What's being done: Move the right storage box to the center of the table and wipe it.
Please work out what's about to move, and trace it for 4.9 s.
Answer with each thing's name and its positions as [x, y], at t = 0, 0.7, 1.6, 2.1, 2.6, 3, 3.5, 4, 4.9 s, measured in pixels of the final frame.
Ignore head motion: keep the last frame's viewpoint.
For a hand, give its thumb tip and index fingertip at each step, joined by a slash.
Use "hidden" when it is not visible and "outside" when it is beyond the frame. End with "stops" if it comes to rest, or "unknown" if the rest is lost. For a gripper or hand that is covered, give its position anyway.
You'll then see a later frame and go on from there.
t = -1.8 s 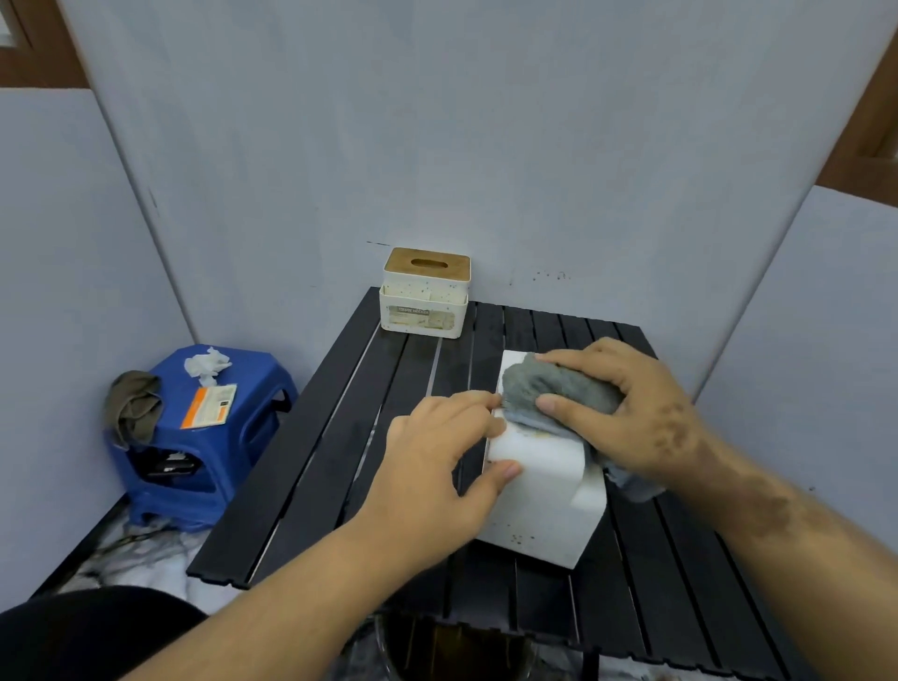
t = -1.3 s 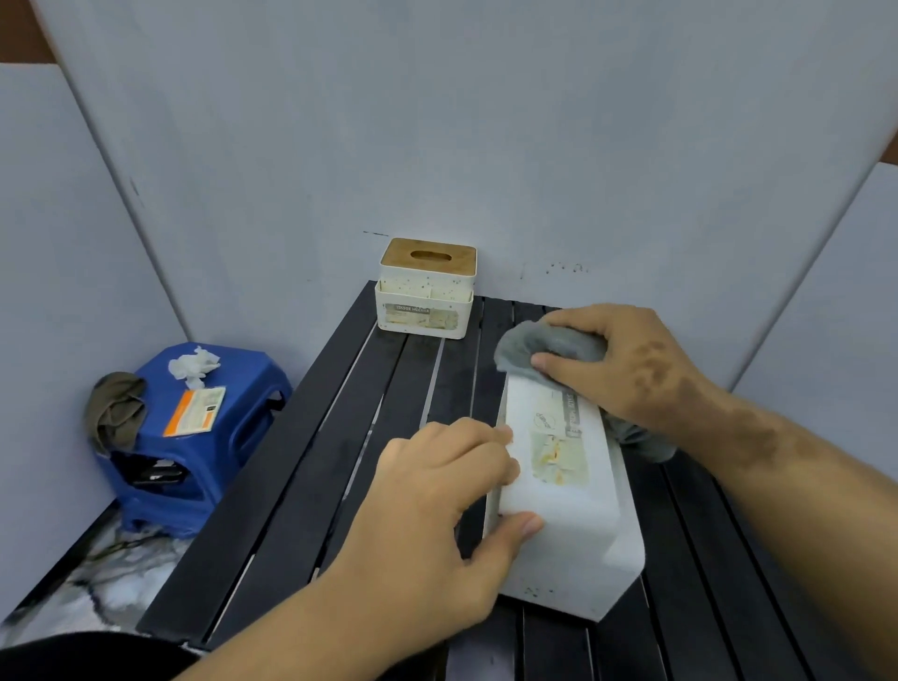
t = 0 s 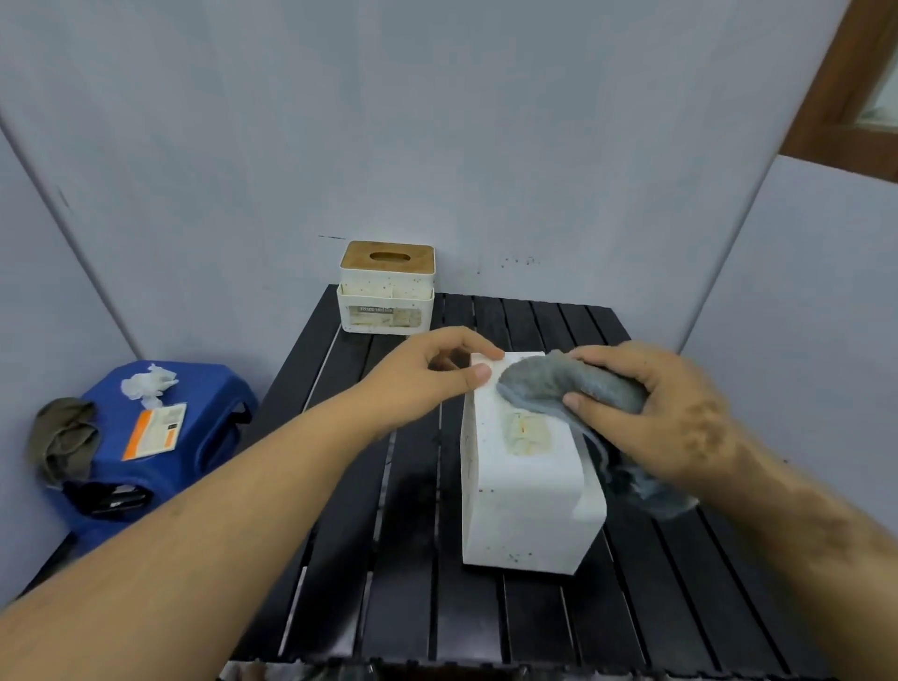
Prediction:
white storage box with wooden lid: [530, 466] [516, 480] [524, 483] [511, 481] [517, 471] [521, 474] [526, 472] [530, 468] [550, 491]
grey cleaning cloth: [589, 404] [539, 491] [565, 452] [526, 474] [549, 474] [549, 452] [560, 401] [522, 359] [537, 414]
left hand: [487, 368]/[503, 358] [491, 374]/[502, 365] [595, 538]/[478, 499] [585, 511]/[475, 483] [589, 512]/[479, 483] [588, 509]/[480, 485] [587, 510]/[481, 490] [592, 521]/[482, 476] [617, 526]/[505, 506]
right hand: [566, 404]/[555, 370] [558, 496]/[505, 465] [551, 461]/[536, 410] [535, 493]/[497, 450] [568, 501]/[530, 459] [570, 473]/[533, 439] [544, 390]/[523, 357] [502, 359]/[485, 339] [536, 422]/[502, 395]

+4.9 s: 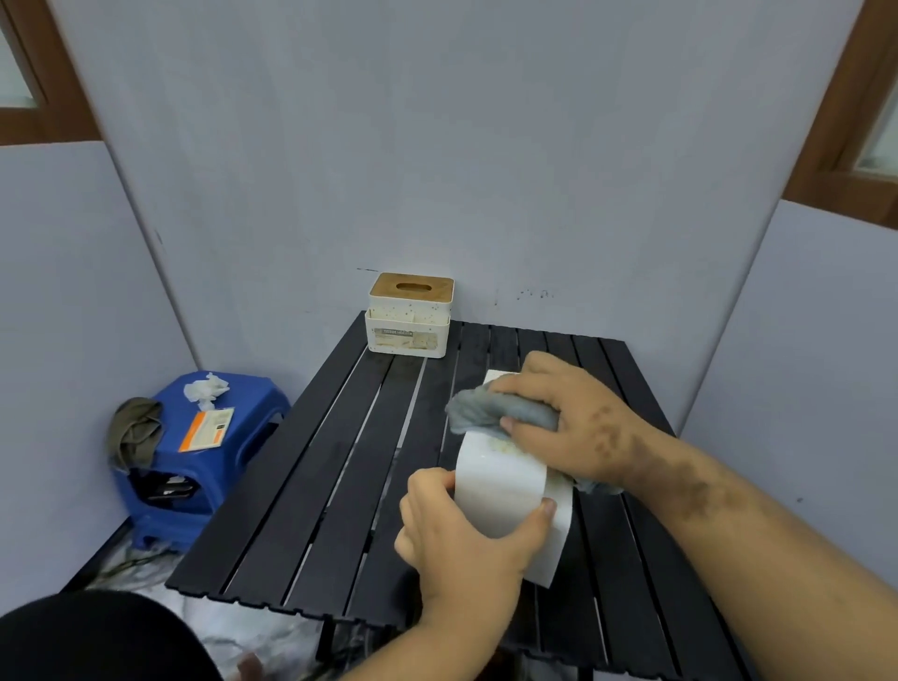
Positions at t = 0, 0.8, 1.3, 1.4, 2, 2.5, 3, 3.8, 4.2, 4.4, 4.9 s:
white storage box with wooden lid: [512, 477] [517, 486] [530, 480] [531, 482] [566, 501] [580, 486] [562, 409] [490, 420] [480, 412] [489, 407] [491, 412]
grey cleaning cloth: [508, 414] [543, 415] [595, 429] [601, 440] [708, 562] [684, 509] [673, 453] [532, 435] [505, 416] [560, 397] [509, 368]
left hand: [565, 509]/[474, 487] [552, 511]/[476, 501] [558, 508]/[480, 493] [562, 510]/[483, 490] [480, 420]/[596, 429] [513, 422]/[601, 422] [498, 458]/[506, 365] [493, 468]/[454, 416] [489, 465]/[454, 421] [490, 466]/[447, 423] [495, 476]/[454, 428]
right hand: [507, 421]/[479, 396] [517, 394]/[495, 390] [570, 386]/[568, 388] [578, 404]/[583, 395] [659, 499]/[668, 487] [649, 452]/[662, 440] [659, 425]/[656, 391] [521, 395]/[513, 383] [486, 399]/[477, 379] [540, 361]/[536, 360] [497, 372]/[492, 357]

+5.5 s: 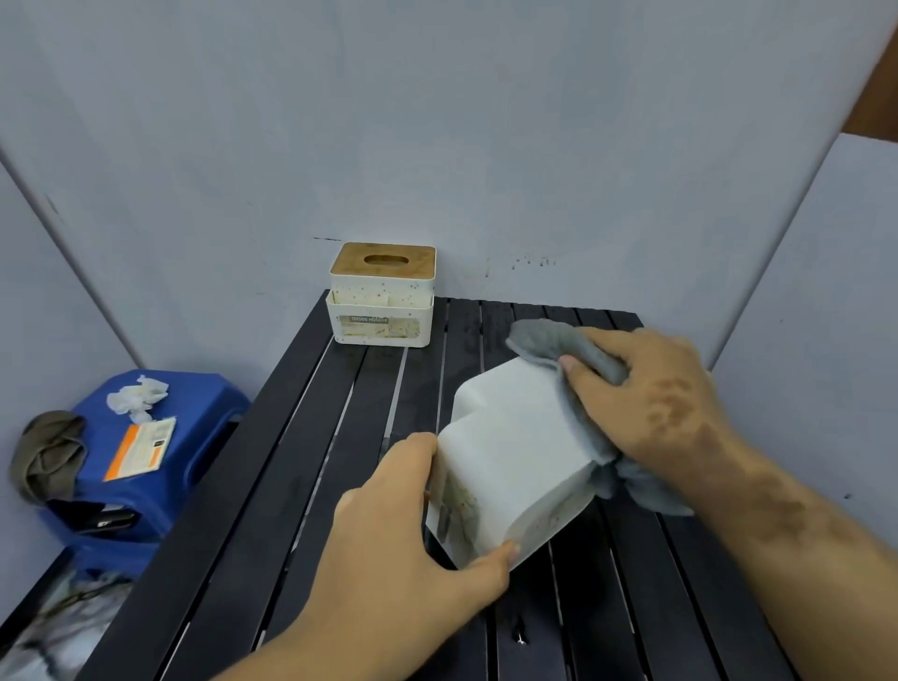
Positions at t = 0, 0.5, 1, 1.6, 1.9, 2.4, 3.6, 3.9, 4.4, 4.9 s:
white storage box with wooden lid: [515, 461] [510, 464] [511, 468] [517, 474] [525, 475] [531, 476] [534, 489] [527, 478] [529, 492] [444, 476]
grey cleaning cloth: [586, 396] [573, 400] [544, 404] [578, 399] [641, 454] [687, 481] [664, 529] [678, 550] [692, 563] [596, 550]
left hand: [521, 566]/[457, 476] [517, 561]/[463, 470] [513, 567]/[472, 464] [506, 567]/[471, 471] [490, 568]/[464, 455] [484, 560]/[464, 456] [591, 505]/[531, 407] [585, 488]/[551, 366] [484, 610]/[504, 380] [411, 566]/[385, 370]
right hand: [560, 342]/[554, 328] [568, 404]/[556, 378] [537, 411]/[526, 383] [552, 369]/[538, 354] [619, 392]/[610, 415] [662, 410]/[667, 438] [638, 438]/[650, 472] [643, 456]/[662, 488] [660, 465]/[666, 496] [590, 488]/[594, 503]

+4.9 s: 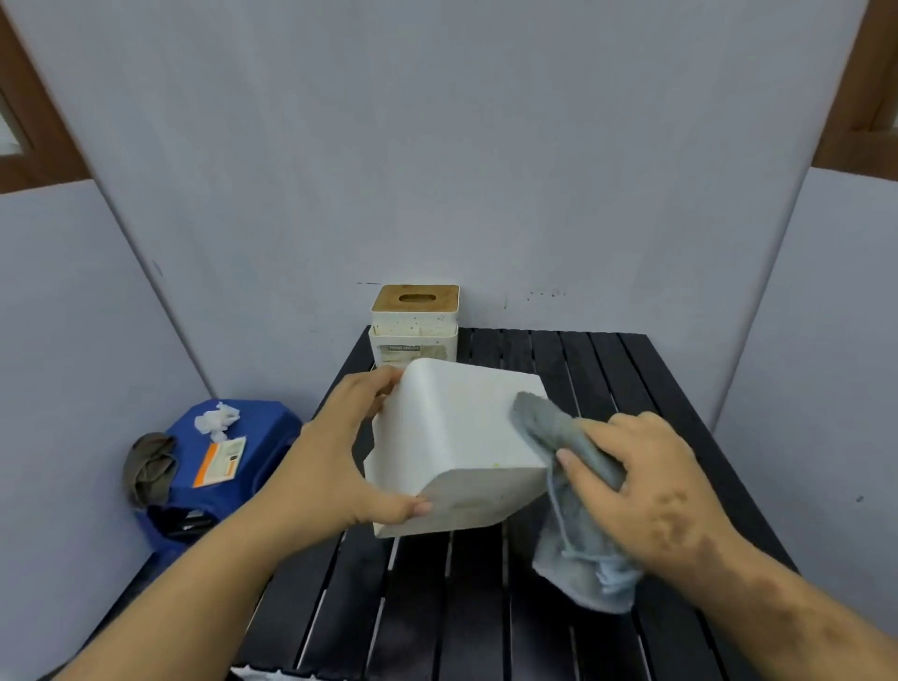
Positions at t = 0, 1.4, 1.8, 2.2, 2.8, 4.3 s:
white storage box with wooden lid: [456, 447] [493, 462] [501, 457] [484, 456] [495, 451] [492, 456]
grey cleaning cloth: [572, 503] [577, 425] [598, 432] [566, 436] [590, 448] [611, 485]
left hand: [434, 511]/[413, 372] [504, 564]/[458, 432] [496, 559]/[449, 431] [488, 546]/[437, 424] [498, 541]/[440, 420] [463, 514]/[421, 402]
right hand: [564, 454]/[573, 471] [562, 387]/[554, 388] [580, 378]/[573, 401] [556, 406]/[555, 395] [577, 419]/[580, 412] [580, 431]/[577, 419]

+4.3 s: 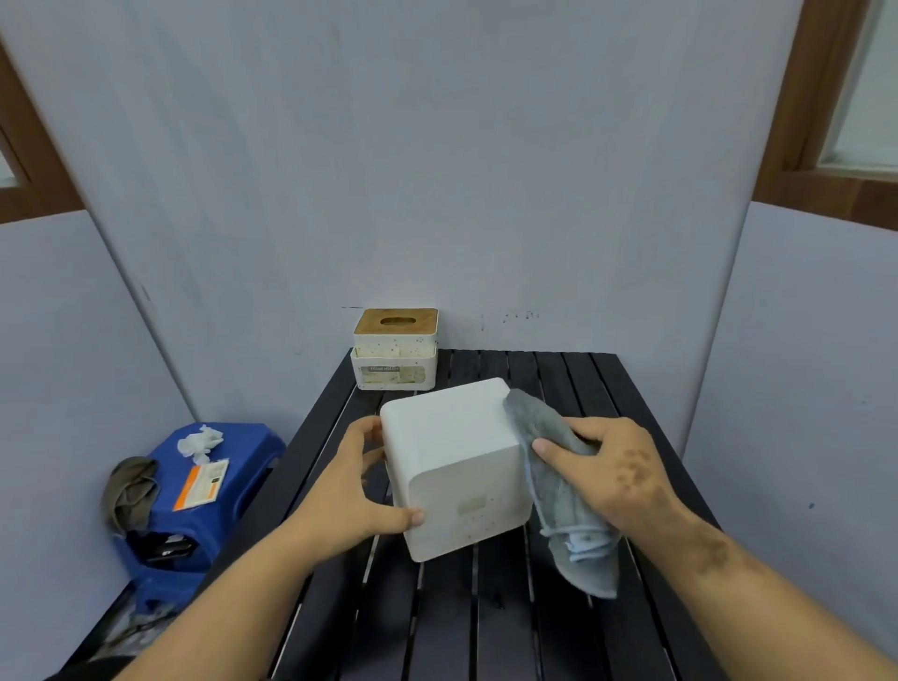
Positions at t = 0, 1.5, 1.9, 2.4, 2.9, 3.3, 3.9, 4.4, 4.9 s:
white storage box with wooden lid: [457, 468] [409, 476] [412, 471] [417, 474] [441, 467] [428, 471] [433, 463] [417, 468] [421, 473]
grey cleaning cloth: [564, 491] [449, 506] [451, 465] [477, 459] [502, 437] [481, 439] [509, 450] [484, 457] [501, 466]
left hand: [429, 521]/[393, 419] [396, 543]/[383, 405] [426, 541]/[390, 408] [444, 543]/[403, 414] [471, 564]/[426, 416] [462, 552]/[418, 412] [462, 548]/[406, 403] [453, 537]/[403, 400] [440, 520]/[395, 406]
right hand: [536, 442]/[534, 431] [438, 504]/[431, 472] [447, 456]/[434, 448] [465, 438]/[451, 430] [487, 413]/[478, 432] [472, 425]/[465, 433] [489, 409]/[479, 420] [474, 429]/[469, 445] [494, 448]/[483, 427]

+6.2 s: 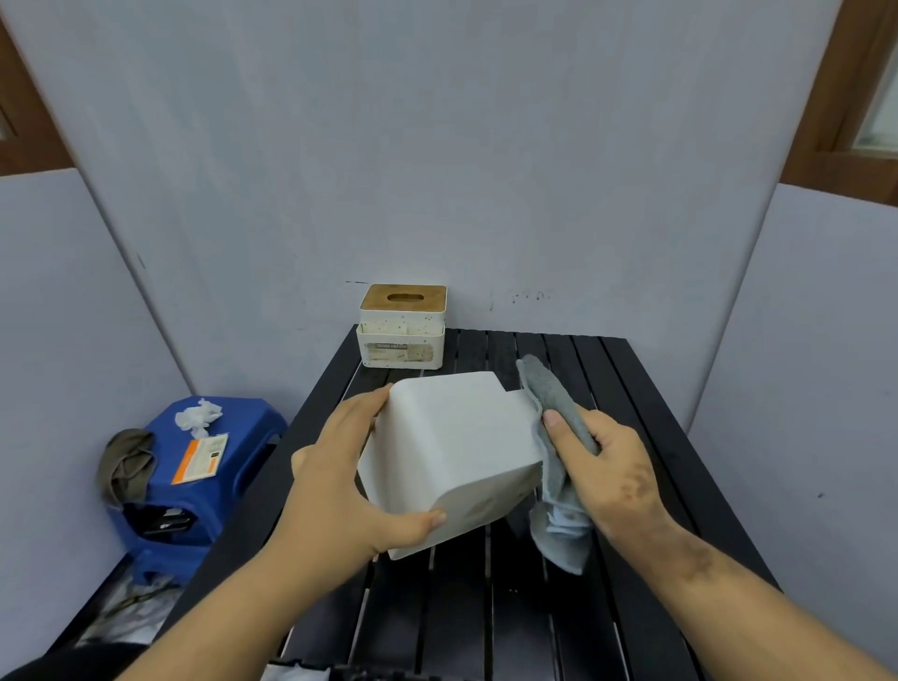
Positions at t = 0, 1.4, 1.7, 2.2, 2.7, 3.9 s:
white storage box with wooden lid: [452, 456] [454, 457] [444, 468] [443, 460] [438, 458] [427, 520]
grey cleaning cloth: [557, 463] [564, 472] [550, 489] [551, 498] [564, 505] [558, 517]
left hand: [447, 528]/[412, 393] [442, 532]/[398, 384] [421, 539]/[391, 386] [410, 538]/[406, 400] [381, 548]/[375, 408] [359, 577]/[375, 445]
right hand: [548, 414]/[547, 442] [550, 419]/[547, 401] [536, 433]/[530, 412] [534, 451]/[529, 423] [542, 453]/[542, 433] [526, 481]/[511, 462]

